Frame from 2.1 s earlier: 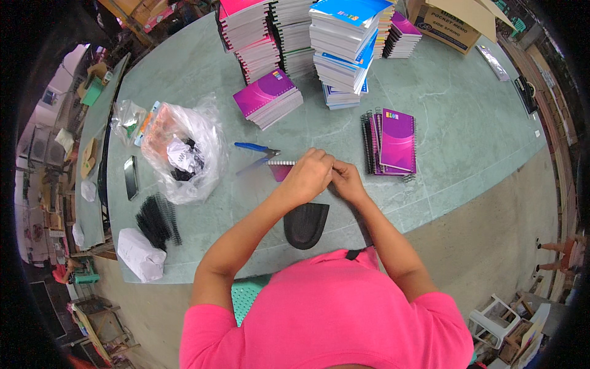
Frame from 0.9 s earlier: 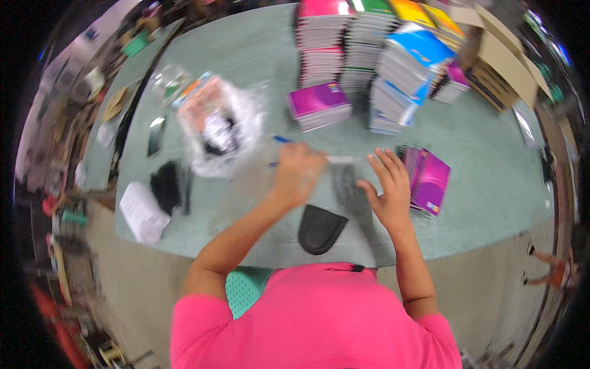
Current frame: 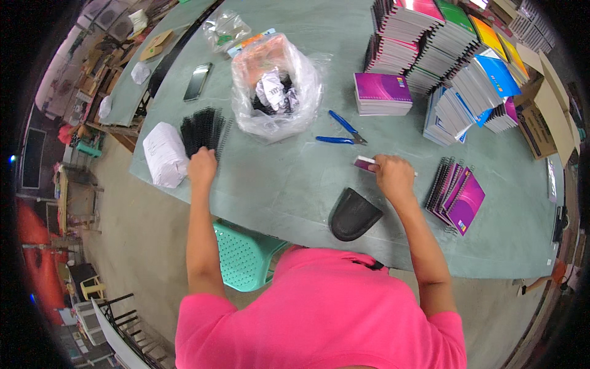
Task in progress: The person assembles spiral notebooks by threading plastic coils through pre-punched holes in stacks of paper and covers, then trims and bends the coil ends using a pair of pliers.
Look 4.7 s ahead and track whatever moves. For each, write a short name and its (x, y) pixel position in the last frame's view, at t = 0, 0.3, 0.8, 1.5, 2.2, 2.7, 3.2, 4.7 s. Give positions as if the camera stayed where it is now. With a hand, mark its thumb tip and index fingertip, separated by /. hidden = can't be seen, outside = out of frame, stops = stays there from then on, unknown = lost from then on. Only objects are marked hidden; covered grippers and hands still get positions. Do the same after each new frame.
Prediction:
black rubber pad: (353, 215) (353, 215) (353, 215) (353, 215) (353, 215) (356, 211) (354, 172) (375, 192)
black spiral coil: hidden (189, 124) (325, 168) (328, 165) (340, 156) (342, 144) (352, 152) (365, 163)
left hand: (213, 151)/(206, 155) (192, 123)/(187, 121) (354, 163)/(352, 156) (337, 173)/(335, 165) (343, 159)/(341, 155) (357, 202)/(355, 186) (347, 172)/(362, 156) (375, 179)/(383, 166)
right hand: (372, 166)/(379, 166) (367, 163)/(369, 158) (364, 162)/(364, 157) (359, 166)/(360, 160) (357, 167)/(360, 158) (388, 170)/(390, 163) (387, 175)/(387, 165) (380, 179)/(375, 169)

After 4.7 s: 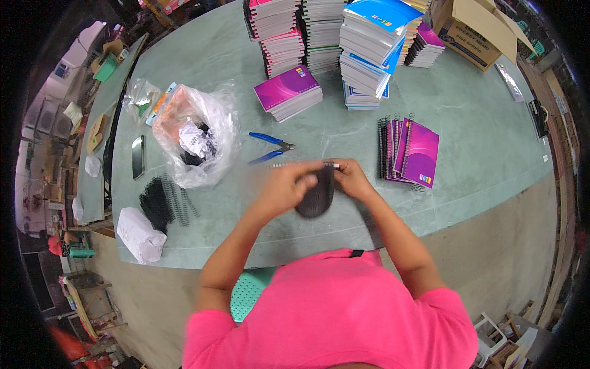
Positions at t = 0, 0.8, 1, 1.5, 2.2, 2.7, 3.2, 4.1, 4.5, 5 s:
black rubber pad: (315, 192) (310, 225) stops
purple notebook: (310, 172) (304, 174) (303, 174) (337, 159) (405, 140) stops
purple notebook: (286, 88) (286, 88) (286, 88) (286, 88) (286, 88) (283, 86) (324, 173) (313, 169) stops
black spiral coil: (302, 165) (300, 167) (301, 167) (336, 145) (388, 137) hidden hidden hidden hidden hidden
left hand: (314, 178)/(317, 161) (335, 173)/(335, 164) (336, 175)/(338, 167) (319, 148)/(311, 120) (404, 177)/(408, 156) (268, 118)/(268, 102) (227, 204)/(219, 203) (283, 184)/(281, 170) (283, 179)/(281, 171) (281, 179)/(276, 172)
right hand: (323, 173)/(315, 166) (331, 174)/(326, 173) (332, 174)/(327, 175) (359, 163)/(355, 160) (418, 151)/(426, 135) (383, 151)/(384, 132) (317, 177)/(320, 173) (296, 169)/(296, 165) (296, 171)/(294, 165) (300, 174)/(296, 169)

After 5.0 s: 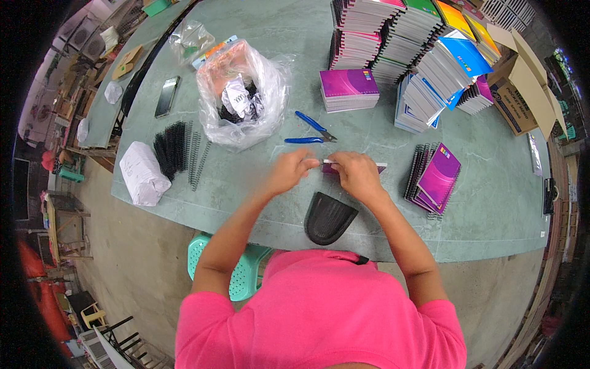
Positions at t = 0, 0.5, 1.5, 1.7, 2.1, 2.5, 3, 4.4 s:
black spiral coil: (297, 169) (294, 191) (300, 165) (302, 164) (299, 172) stops
left hand: (315, 166)/(312, 157) (320, 167)/(317, 178) (315, 170)/(314, 156) (319, 170)/(313, 159) (318, 173)/(313, 165) (323, 173)/(319, 172) (324, 168)/(319, 172) (327, 158)/(330, 151)
right hand: (336, 167)/(333, 161) (330, 170)/(329, 165) (338, 169)/(335, 161) (338, 166)/(337, 159) (340, 170)/(336, 160) (339, 174)/(335, 160) (362, 177)/(362, 158) (373, 181)/(367, 172)

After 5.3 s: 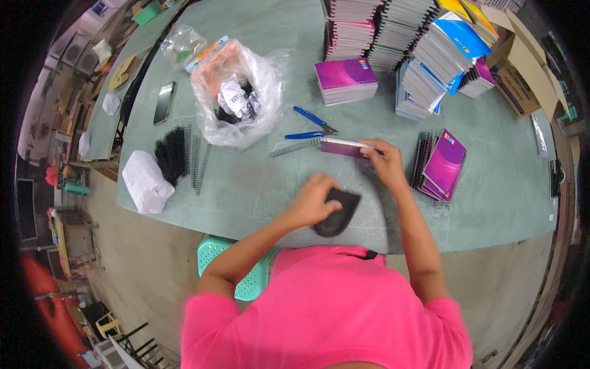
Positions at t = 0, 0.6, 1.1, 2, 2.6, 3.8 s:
black rubber pad: (336, 212) (326, 147) (330, 167) (327, 196) (332, 197) (342, 173)
black spiral coil: (297, 147) (308, 143) (315, 141) (318, 150) (309, 146) (349, 141)
left hand: (336, 205)/(336, 186) (317, 146)/(324, 123) (323, 163)/(333, 143) (328, 154)/(326, 142) (323, 205)/(316, 184) (335, 171)/(348, 158)
right hand: (363, 150)/(361, 143) (367, 155)/(365, 148) (366, 153)/(364, 147) (358, 154)/(355, 148) (350, 153)/(349, 148) (368, 160)/(366, 154)

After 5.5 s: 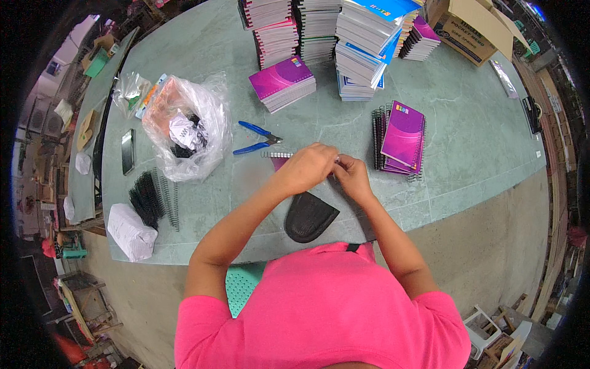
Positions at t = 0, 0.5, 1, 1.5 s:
purple notebook: (302, 163) (298, 163) (406, 142) (410, 139)
purple notebook: (280, 77) (280, 77) (280, 77) (312, 126)
black spiral coil: (295, 155) (293, 156) (396, 131) (390, 137)
left hand: (334, 164)/(335, 152) (331, 167)/(332, 158) (322, 118)/(316, 94) (290, 141)/(292, 130)
right hand: (328, 165)/(327, 162) (329, 165)/(328, 163) (414, 162)/(414, 145) (360, 161)/(366, 140)

